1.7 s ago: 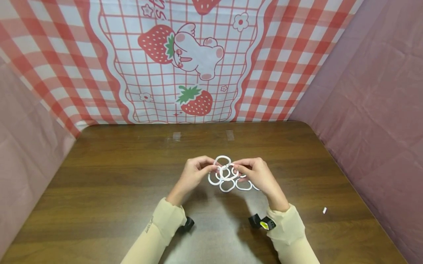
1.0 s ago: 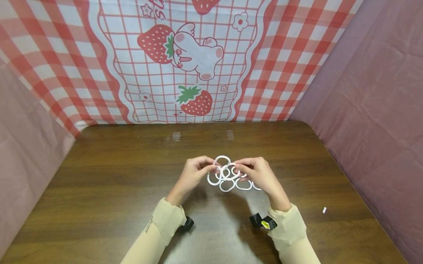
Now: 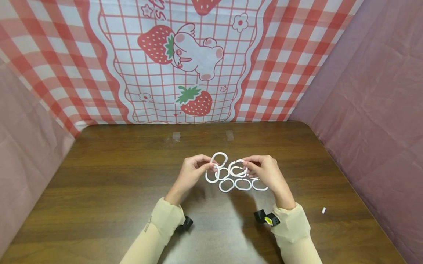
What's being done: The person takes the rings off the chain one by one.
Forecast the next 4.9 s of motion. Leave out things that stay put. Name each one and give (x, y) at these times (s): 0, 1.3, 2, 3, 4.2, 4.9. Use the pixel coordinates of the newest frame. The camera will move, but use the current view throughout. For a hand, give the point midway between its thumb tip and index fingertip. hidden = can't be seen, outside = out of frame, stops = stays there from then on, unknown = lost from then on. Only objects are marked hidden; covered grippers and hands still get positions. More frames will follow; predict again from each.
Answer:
white plastic C-ring: (239, 168) (247, 160) (247, 163) hidden hidden hidden
white plastic C-ring: (219, 161) (221, 161) (220, 161) (223, 167) (224, 171) (229, 167)
white plastic C-ring: (212, 174) (213, 174) (213, 174) (213, 179) (215, 183) (214, 171)
left hand: (219, 163) (219, 164) (220, 164) (222, 169) (219, 183) (213, 173)
right hand: (247, 162) (256, 156) (255, 158) (233, 160) (234, 165) (240, 165)

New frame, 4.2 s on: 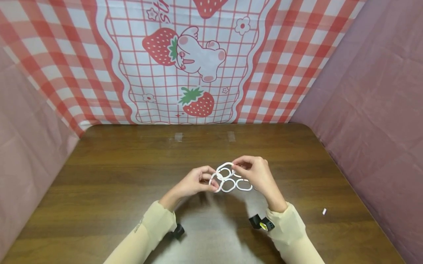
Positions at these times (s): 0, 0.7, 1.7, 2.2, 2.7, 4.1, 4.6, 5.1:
white plastic C-ring: (225, 171) (230, 167) (227, 170) (224, 169) (222, 169) (222, 168) (225, 163) (229, 156)
white plastic C-ring: (216, 183) (215, 171) (221, 176) (221, 175) (221, 174) (221, 177) (215, 173) (208, 168)
left hand: (221, 183) (214, 173) (217, 175) (218, 176) (218, 176) (219, 178) (213, 174) (206, 167)
right hand: (236, 165) (242, 165) (238, 171) (235, 172) (233, 172) (233, 173) (236, 166) (240, 155)

